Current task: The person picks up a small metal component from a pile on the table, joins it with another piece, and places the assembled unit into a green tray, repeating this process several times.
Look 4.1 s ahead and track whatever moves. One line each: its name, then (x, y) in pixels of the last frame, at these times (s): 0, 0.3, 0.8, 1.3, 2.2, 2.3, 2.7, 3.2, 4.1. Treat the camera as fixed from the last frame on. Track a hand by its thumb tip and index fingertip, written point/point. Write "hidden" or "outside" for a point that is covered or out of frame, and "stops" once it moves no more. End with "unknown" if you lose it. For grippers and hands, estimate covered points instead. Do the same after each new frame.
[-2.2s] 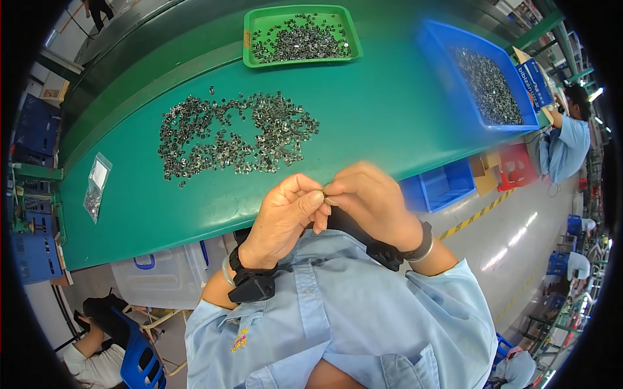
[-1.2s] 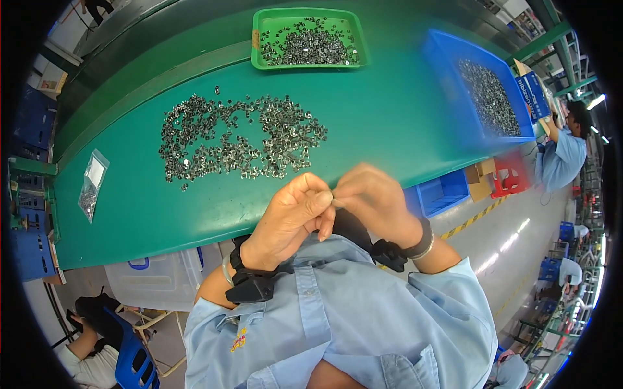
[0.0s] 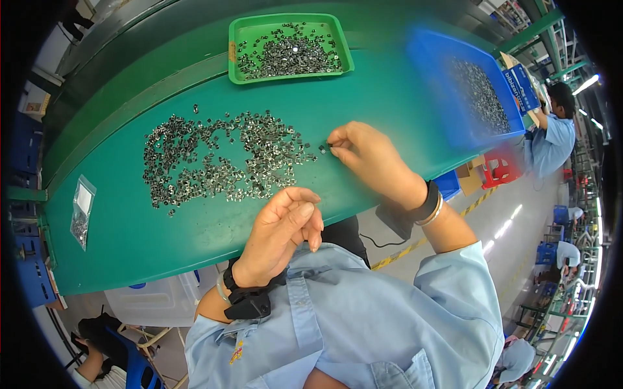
small metal component: (329, 146) (326, 162) (314, 198) (311, 204) (328, 222) (327, 222) hidden hidden hidden
small metal component: (322, 149) (322, 149) (322, 149) (322, 149) (322, 149) (322, 149) (322, 149) (322, 149) (323, 206)
left hand: (304, 203)/(315, 199) (307, 193)/(318, 190) (303, 195)/(310, 198) (301, 206)/(311, 206) (313, 217)/(319, 219) (313, 217)/(319, 219) (295, 195)/(307, 193) (300, 205)/(312, 197) (310, 204)/(322, 206)
right hand: (337, 152)/(335, 141) (337, 166)/(335, 153) (319, 203)/(323, 195) (319, 210)/(320, 202) (330, 226)/(336, 219) (330, 226)/(335, 219) (324, 114)/(326, 108) (339, 149)/(341, 138) (329, 211)/(332, 201)

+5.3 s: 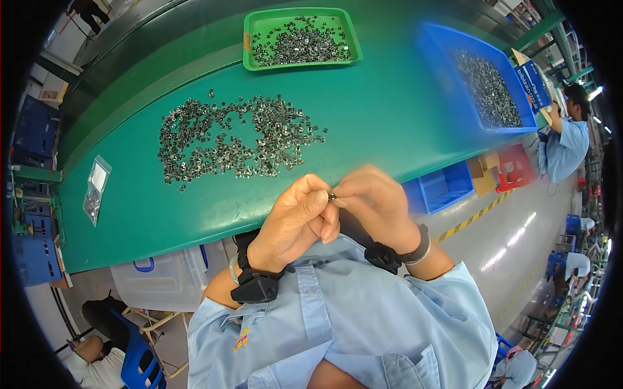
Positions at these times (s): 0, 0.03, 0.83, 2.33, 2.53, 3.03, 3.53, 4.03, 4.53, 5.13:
small metal component: (325, 130) (325, 130) (325, 130) (325, 187) (325, 194) (334, 195) (324, 181) hidden hidden hidden
small metal component: (321, 139) (321, 139) (321, 139) (321, 139) (321, 139) (321, 139) (321, 139) (321, 139) (326, 142) (323, 169)
left hand: (318, 188)/(327, 194) (318, 189)/(326, 195) (290, 171)/(304, 165) (313, 187)/(320, 192) (315, 188)/(318, 194) (320, 188)/(326, 195) (310, 175)/(320, 178) (290, 175)/(301, 171) (293, 178)/(305, 173) (316, 180)/(324, 181)
right hand: (337, 200)/(340, 192) (337, 201)/(340, 194) (316, 52)/(318, 48) (334, 194)/(334, 186) (332, 199)/(335, 191) (338, 198)/(345, 190) (329, 186)/(332, 178) (326, 73)/(330, 68) (332, 152)/(333, 138) (334, 192)/(307, 161)

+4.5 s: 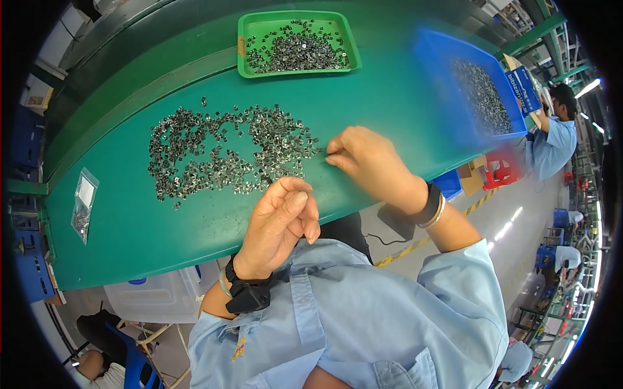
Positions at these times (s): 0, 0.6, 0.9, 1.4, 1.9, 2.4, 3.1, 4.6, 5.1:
small metal component: (327, 155) (328, 185) (328, 203) (329, 206) (338, 209) (337, 213) (316, 90) hidden hidden
left hand: (297, 194)/(308, 188) (320, 195)/(327, 196) (315, 198)/(322, 201) (317, 199)/(321, 203) (329, 205)/(328, 208) (325, 206)/(326, 212) (283, 179)/(295, 181) (303, 194)/(310, 193) (304, 201)/(310, 202)
right hand: (333, 164)/(333, 149) (338, 206)/(313, 178) (337, 207)/(335, 193) (338, 208)/(340, 201) (342, 212)/(346, 206) (337, 217)/(342, 209) (323, 89)/(320, 87) (319, 196)/(322, 190) (320, 206)/(322, 200)

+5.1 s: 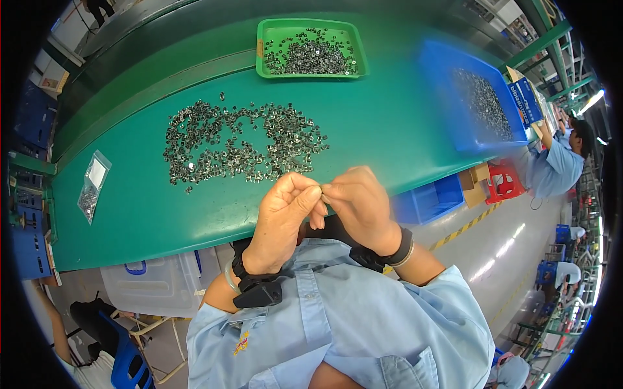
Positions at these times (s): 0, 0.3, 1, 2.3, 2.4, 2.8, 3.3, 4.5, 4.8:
small metal component: (321, 189) (324, 185) (331, 186) stops
right hand: (327, 198)/(329, 190) (330, 192)/(332, 185) (334, 195)/(338, 187) stops

